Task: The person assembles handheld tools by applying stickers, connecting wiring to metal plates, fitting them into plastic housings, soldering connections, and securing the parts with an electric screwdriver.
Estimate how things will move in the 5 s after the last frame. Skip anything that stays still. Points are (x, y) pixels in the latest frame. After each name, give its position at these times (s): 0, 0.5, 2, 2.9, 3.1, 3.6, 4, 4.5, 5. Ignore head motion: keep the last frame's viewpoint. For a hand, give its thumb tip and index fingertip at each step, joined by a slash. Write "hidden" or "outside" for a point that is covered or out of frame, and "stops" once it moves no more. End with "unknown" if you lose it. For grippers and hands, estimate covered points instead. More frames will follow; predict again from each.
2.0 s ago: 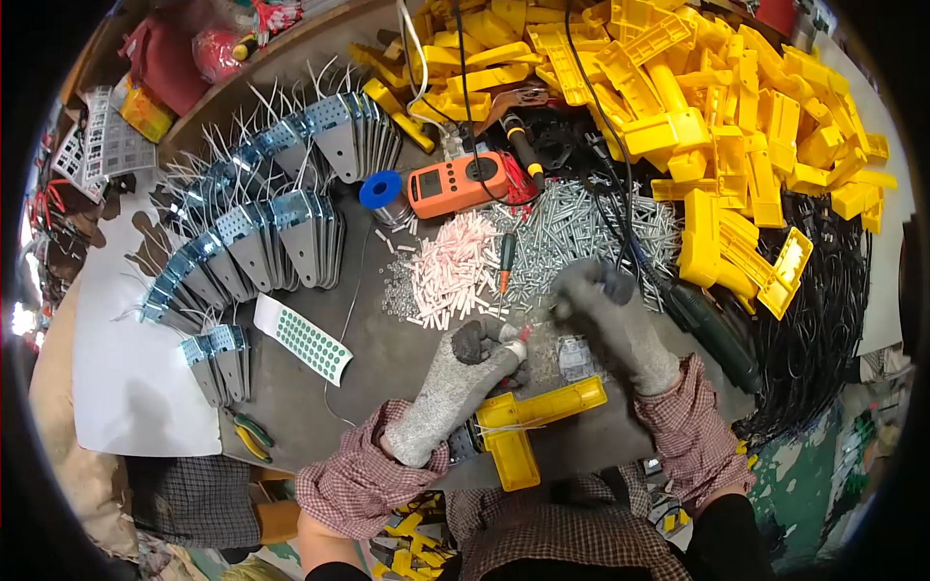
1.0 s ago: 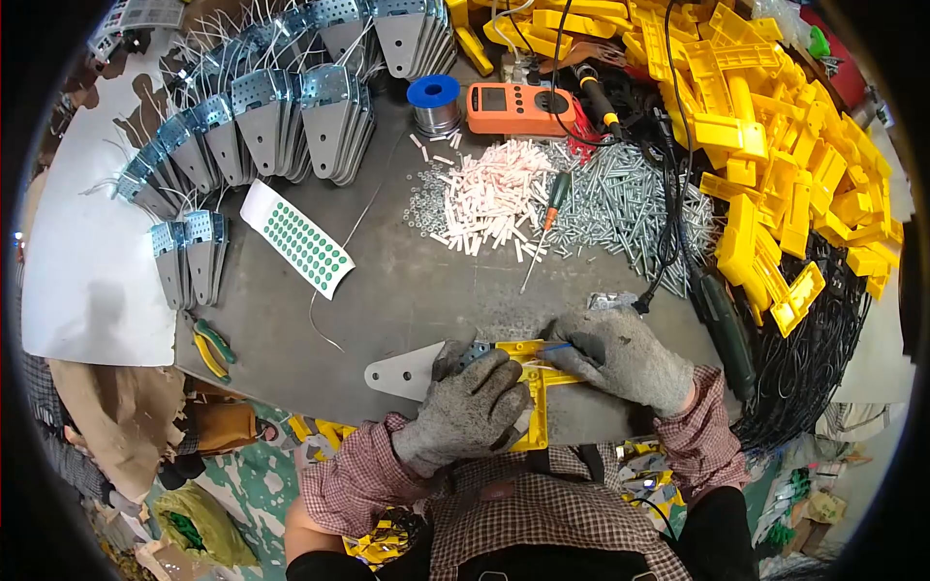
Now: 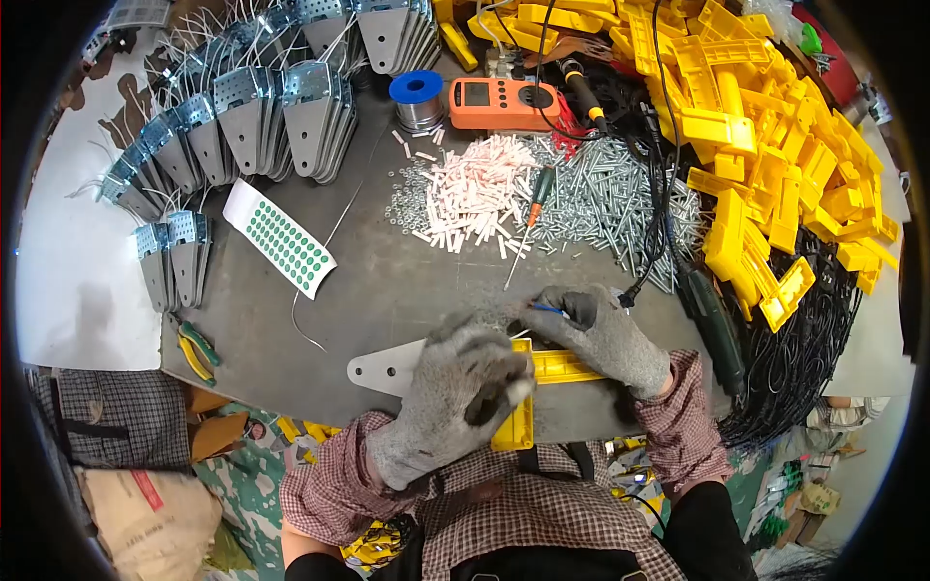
left hand: (525, 403)/(528, 385) (528, 339)/(517, 317) (524, 355)/(525, 341) (522, 351)/(531, 304) (522, 353)/(545, 315) (527, 346)/(531, 315) (525, 339)/(528, 290) (457, 388)/(493, 360) (516, 408)/(541, 373)
right hand: (537, 328)/(514, 308) (555, 300)/(539, 292) (530, 336)/(525, 323) (533, 340)/(531, 329) (540, 353)/(541, 327) (541, 341)/(537, 325) (551, 345)/(542, 320) (539, 324)/(535, 328) (609, 365)/(578, 334)

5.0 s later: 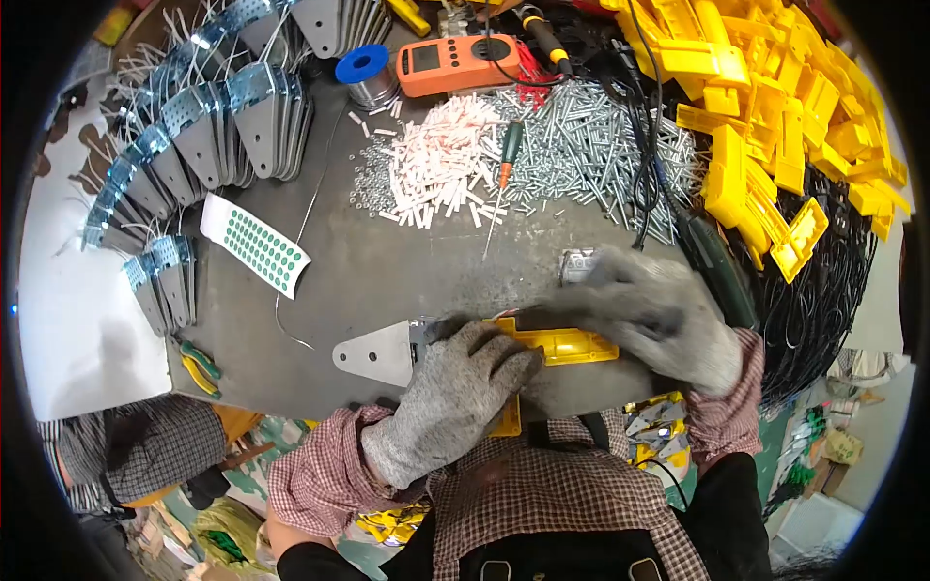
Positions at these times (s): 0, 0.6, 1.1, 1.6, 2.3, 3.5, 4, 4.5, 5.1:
black power cord: (647, 221) (640, 229) (640, 225) (629, 223) (623, 230) (636, 228) (613, 270) stops
black and yellow soldering iron: (545, 38) (545, 38) (545, 38) (545, 38) (545, 38) (545, 38) (561, 25) (594, 149) (591, 151)
strand of solder wire: (278, 305) (278, 305) (278, 305) (278, 305) (278, 305) (278, 305) hidden hidden (499, 297)
left hand: (505, 389)/(527, 350) (506, 354)/(491, 314) (511, 351)/(501, 315) (500, 354)/(487, 306) (508, 361)/(534, 341) (340, 375)/(351, 330) (469, 329)/(484, 304) (462, 297)/(477, 261) (477, 292)/(484, 255)
right hand: (599, 339)/(557, 308) (532, 316)/(520, 298) (531, 339)/(522, 323) (522, 342)/(514, 327) (516, 347)/(509, 322) (519, 337)/(523, 334) (551, 46)/(549, 10) (603, 104)/(581, 123) (603, 104)/(584, 123)

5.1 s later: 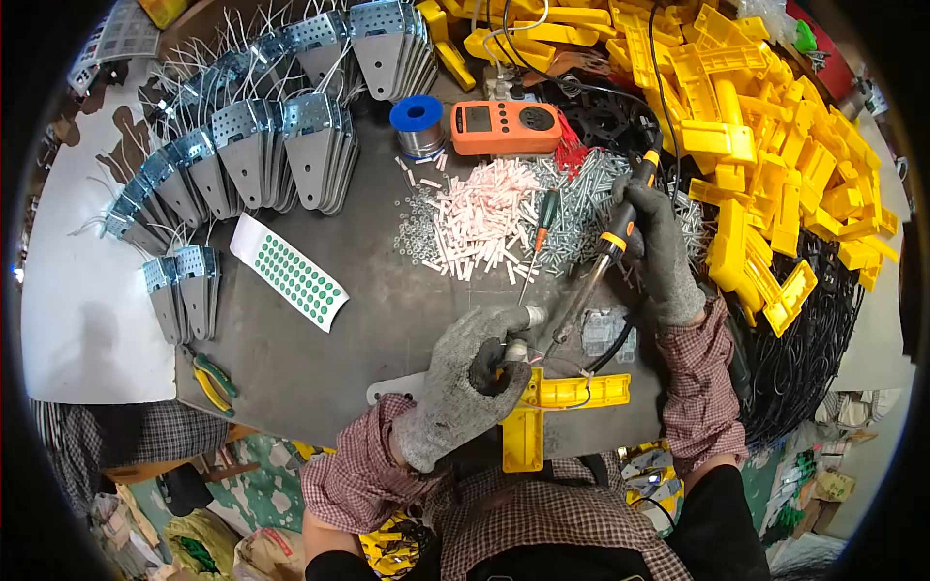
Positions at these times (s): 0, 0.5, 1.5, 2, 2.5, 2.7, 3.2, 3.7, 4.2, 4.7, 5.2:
yellow housing half with metal heating plate: (525, 401) (525, 401) (525, 401) (525, 401) (525, 401) (525, 401) (554, 410) (535, 404) (540, 400) (512, 373) (495, 363)
black power cord: (625, 331) (625, 331) (625, 331) (625, 331) (625, 331) (637, 325) (666, 307) (655, 312) (657, 315) (629, 343) (629, 343)
black and yellow soldering iron: (619, 225) (616, 226) (613, 257) (613, 262) (659, 159) (576, 108) (583, 112) stops
strand of solder wire: (535, 349) (536, 352) (582, 379) (399, 349) (270, 315) stops
green and orange screwdriver: (541, 238) (541, 238) (541, 238) (541, 238) (541, 238) (541, 238) (541, 238) (541, 238) (541, 238) (541, 237) (573, 303)
left hand: (520, 343)/(530, 313) (519, 356)/(525, 311) (540, 422)/(570, 387) (360, 405)/(382, 383) (532, 418)/(551, 399) (616, 386)/(626, 347) (544, 412)/(558, 381) (520, 404)/(537, 361) (522, 410)/(536, 385) (512, 419)/(514, 390) (510, 420)/(509, 387)
right hand: (633, 185)/(616, 200) (634, 186)/(613, 195) (601, 254)/(595, 211) (625, 211)/(606, 226) (647, 163)/(651, 131) (594, 119)/(589, 90) (608, 404)/(599, 391) (575, 388)/(560, 353) (564, 350)/(558, 339) (591, 219)/(568, 202) (576, 316)/(573, 306)

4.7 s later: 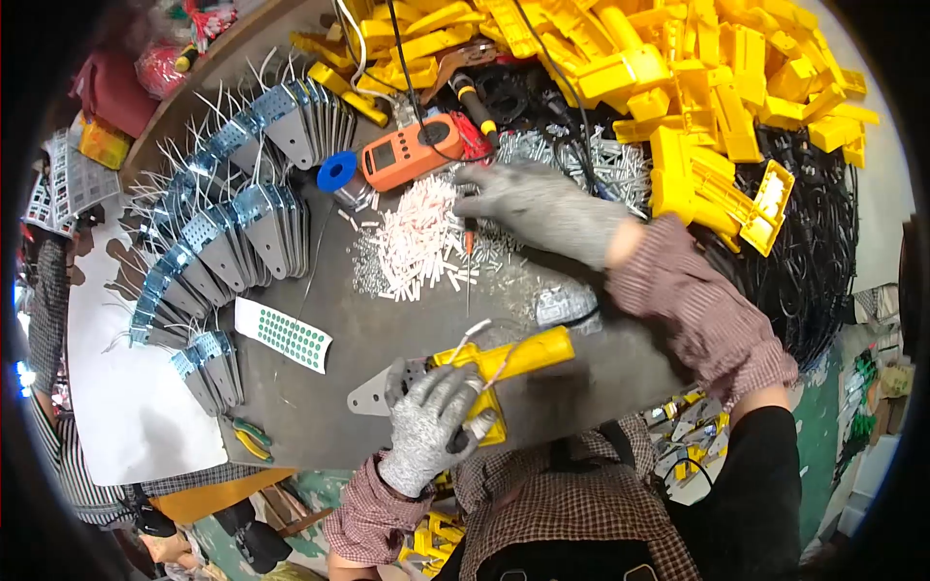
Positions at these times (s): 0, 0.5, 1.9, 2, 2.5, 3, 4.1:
yellow housing half with metal heating plate: (468, 372) (450, 367) (462, 416) (462, 416) (463, 365) (456, 369) (453, 367)
black power cord: (584, 314) (584, 314) (592, 224) (585, 237) (580, 257) (577, 249) (580, 247)
green and orange screwdriver: (469, 240) (494, 296) (458, 219) stops
left hand: (484, 414)/(474, 387) (487, 414)/(475, 384) (516, 349)/(488, 306) (501, 369)/(484, 333) (476, 413)/(473, 386) (471, 404)/(467, 368) (499, 435)/(478, 393)
right hand: (497, 209)/(468, 203) (488, 309)/(481, 301) (594, 309)/(577, 284) (590, 333)/(568, 302) (569, 337)/(546, 316) (499, 371)/(469, 347) (829, 66)/(826, 44)

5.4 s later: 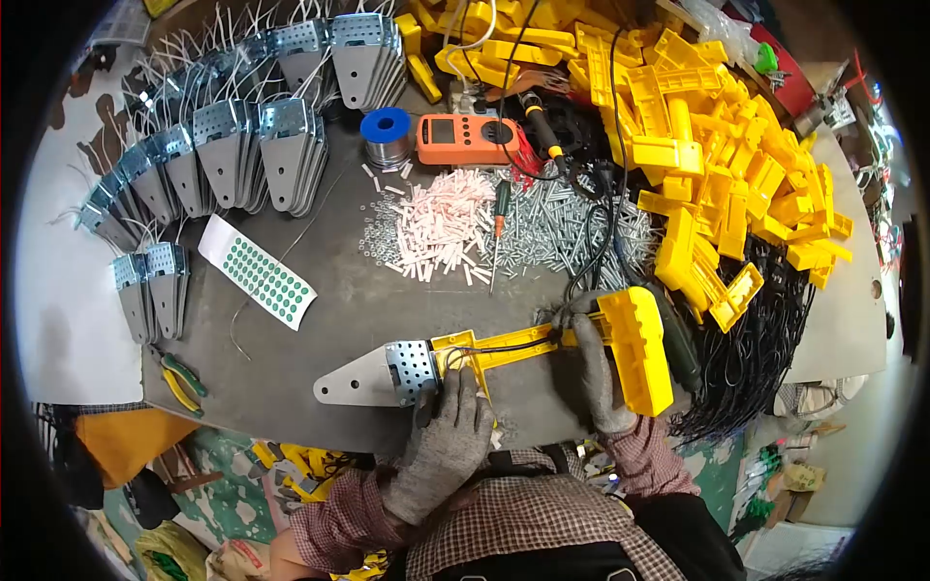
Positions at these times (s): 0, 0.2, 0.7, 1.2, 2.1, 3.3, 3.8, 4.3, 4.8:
yellow housing half with metal heating plate: (456, 360) (430, 365) (393, 373) (405, 381) (435, 400) stops
black power cord: (581, 276) (638, 289) stops
yellow plastic housing cover: (634, 346) (481, 370) (466, 370) (474, 374) stops
left hand: (481, 435)/(471, 393) (480, 431)/(479, 397) (466, 443)/(464, 377) (511, 269)/(500, 240) (514, 251)/(517, 229) (501, 252)/(511, 236) (526, 277)/(533, 265) (460, 439)/(460, 415) (501, 376)/(486, 342)
right hand: (583, 322)/(579, 310) (503, 368)/(501, 319) (503, 325)/(512, 323) (551, 267)/(545, 235) (538, 233)/(547, 219) (502, 444)/(492, 428) (496, 443)/(486, 425) (503, 432)/(495, 424) (551, 337)/(546, 309)

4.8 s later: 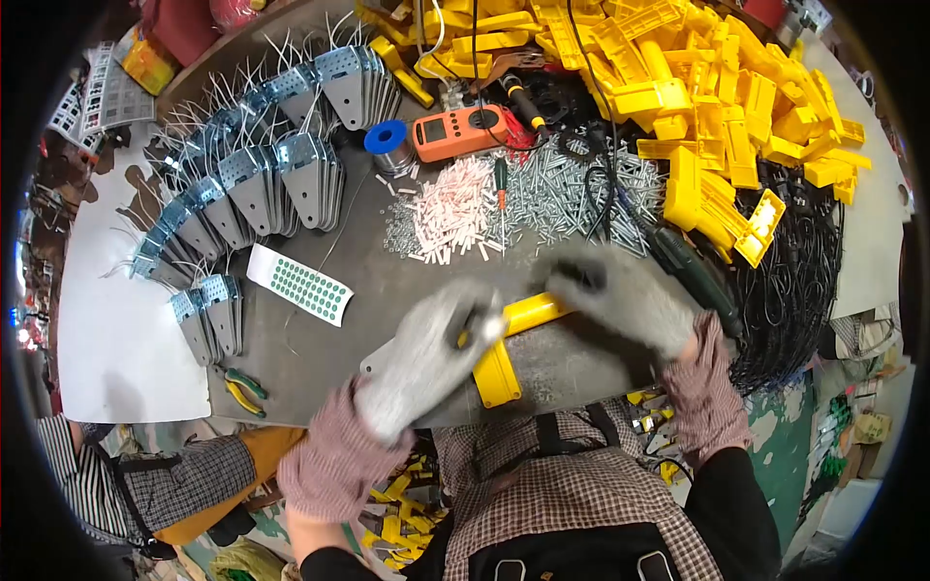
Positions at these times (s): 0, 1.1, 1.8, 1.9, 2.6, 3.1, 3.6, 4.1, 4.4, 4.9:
yellow housing half with metal heating plate: (375, 362) (459, 348) (455, 350) (455, 351) (451, 353) (452, 361) (445, 352) (445, 352) (445, 352) hidden
left hand: (507, 332)/(492, 304) (549, 295)/(558, 277) (540, 309)/(540, 284) (524, 261)/(527, 243) (474, 316)/(483, 302) (464, 326)/(486, 291) (504, 232)/(519, 209) (521, 207)/(526, 197) (527, 265)/(537, 243) (507, 326)/(526, 291)
right hand: (552, 290)/(547, 266) (582, 316)/(579, 300) (565, 330)/(564, 314) (565, 330)/(562, 314) (557, 330)/(551, 295) (555, 185)/(546, 168) (591, 150)/(602, 145) (607, 332)/(608, 319) (552, 364)/(544, 341) (529, 362)/(515, 343)

